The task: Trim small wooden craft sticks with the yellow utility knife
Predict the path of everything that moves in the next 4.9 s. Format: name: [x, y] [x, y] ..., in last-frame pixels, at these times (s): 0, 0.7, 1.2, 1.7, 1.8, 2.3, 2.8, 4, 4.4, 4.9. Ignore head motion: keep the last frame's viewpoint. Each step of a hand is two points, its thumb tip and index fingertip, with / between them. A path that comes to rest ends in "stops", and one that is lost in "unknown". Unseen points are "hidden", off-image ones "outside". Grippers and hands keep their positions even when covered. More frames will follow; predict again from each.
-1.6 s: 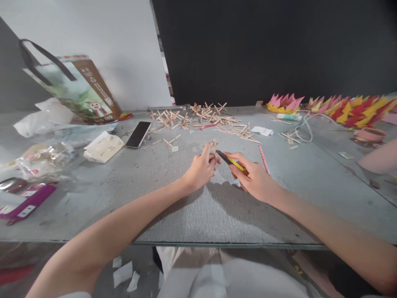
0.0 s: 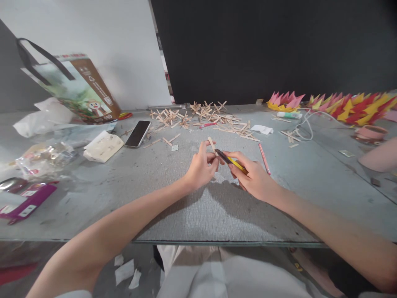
left hand: [218, 160]/[216, 145] [218, 162]/[217, 145] [218, 162]/[217, 144] [214, 161]/[219, 145] [215, 160]/[218, 142] [212, 158]/[216, 140] [217, 155]/[214, 135] [217, 159]/[217, 139] stops

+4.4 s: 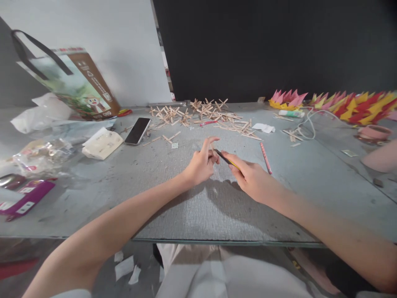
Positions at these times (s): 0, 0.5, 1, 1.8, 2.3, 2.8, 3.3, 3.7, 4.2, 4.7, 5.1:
yellow and black utility knife: [231, 163] [232, 162] [231, 165] [232, 170] [237, 163] [239, 160] [242, 156] [248, 151] [235, 164] stops
small wooden craft stick: [214, 152] [214, 152] [214, 153] [213, 154] [218, 153] [223, 158] [222, 153] [224, 154] [217, 160] stops
left hand: [214, 157]/[219, 141] [215, 157]/[218, 140] [215, 157]/[217, 140] [215, 156]/[214, 138] [222, 155]/[215, 140] [226, 158]/[217, 152] [222, 153]/[222, 156] [221, 155]/[223, 162] [214, 159]/[216, 160] stops
right hand: [234, 168]/[222, 155] [231, 167]/[221, 156] [229, 166]/[221, 154] [227, 164]/[221, 153] [231, 159]/[228, 152] [226, 161]/[229, 163] [230, 155]/[238, 162] [236, 151]/[242, 158] [233, 167]/[224, 158] stops

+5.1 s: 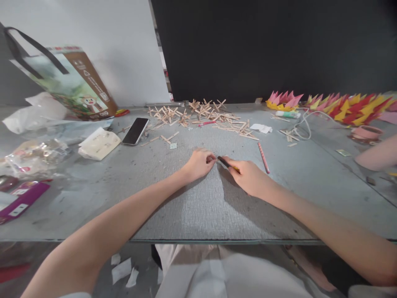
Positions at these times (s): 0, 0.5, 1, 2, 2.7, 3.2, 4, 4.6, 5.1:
yellow and black utility knife: [231, 166] [230, 167] [227, 167] [236, 162] [236, 165] [237, 166] [232, 157] [232, 160] [232, 164]
small wooden craft stick: [216, 160] [216, 160] [216, 155] [217, 142] [218, 141] [219, 143] [212, 135] [215, 136] [216, 138]
left hand: [215, 160]/[216, 162] [215, 160]/[217, 163] [215, 160]/[216, 164] [214, 147]/[213, 148] [215, 147]/[215, 147] [214, 149]/[216, 150] [211, 141]/[210, 139] [216, 144]/[214, 143] [215, 149]/[215, 145]
right hand: [232, 168]/[221, 159] [233, 168]/[220, 160] [232, 170]/[220, 161] [235, 164]/[223, 148] [234, 165]/[222, 150] [233, 165]/[221, 149] [234, 161]/[226, 147] [233, 160]/[224, 148] [231, 160]/[222, 149]

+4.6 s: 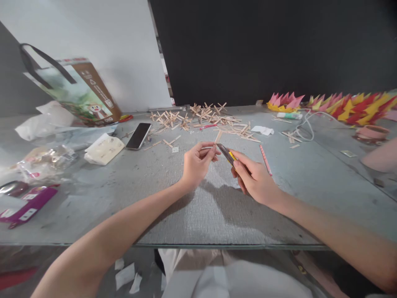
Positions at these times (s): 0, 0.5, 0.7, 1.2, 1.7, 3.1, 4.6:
yellow and black utility knife: [233, 163] [234, 167] [233, 169] [233, 170] [231, 171] [239, 161] [236, 162]
small wooden craft stick: [216, 140] [217, 141] [218, 143] [215, 142] [215, 142] [220, 148] [225, 150]
left hand: [217, 147]/[215, 146] [216, 153]/[216, 148] [218, 153]/[218, 149] [218, 149]/[214, 149] [218, 148]/[214, 150] [222, 154]/[219, 155] [227, 161]/[222, 162]
right hand: [235, 163]/[225, 151] [233, 163]/[224, 152] [232, 163]/[223, 153] [231, 163]/[223, 156] [230, 161]/[223, 158] [238, 154]/[235, 153] [228, 164]/[230, 167]

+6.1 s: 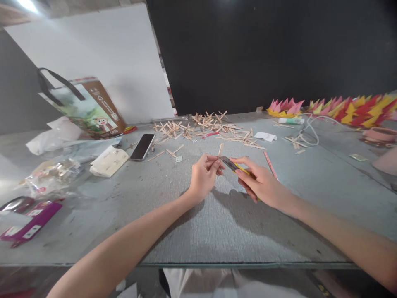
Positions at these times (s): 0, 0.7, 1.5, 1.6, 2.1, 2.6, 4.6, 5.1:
small wooden craft stick: [220, 153] [218, 153] [220, 150] [221, 150] [220, 150] [219, 150] [203, 152] [204, 151]
left hand: [221, 159]/[217, 163] [223, 158]/[217, 162] [223, 158]/[217, 161] [222, 159]/[217, 162] [223, 158]/[217, 162] [224, 157]/[218, 161] [203, 149]/[202, 159] [202, 151]/[203, 160]

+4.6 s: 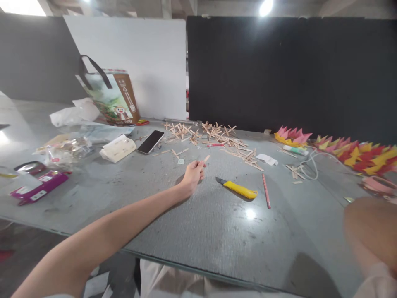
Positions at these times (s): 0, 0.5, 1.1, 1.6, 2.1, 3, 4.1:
yellow and black utility knife: [238, 189] [238, 189] [238, 189] [234, 188] [237, 178] stops
small wooden craft stick: [205, 161] [206, 160] [211, 161] [218, 164] [219, 167] [218, 165] [215, 168]
left hand: [206, 158]/[203, 167] [205, 160]/[203, 168] [209, 169]/[211, 171] [216, 166]/[214, 168] [216, 167]/[212, 173] [212, 170]/[213, 169] [215, 169]/[210, 168]

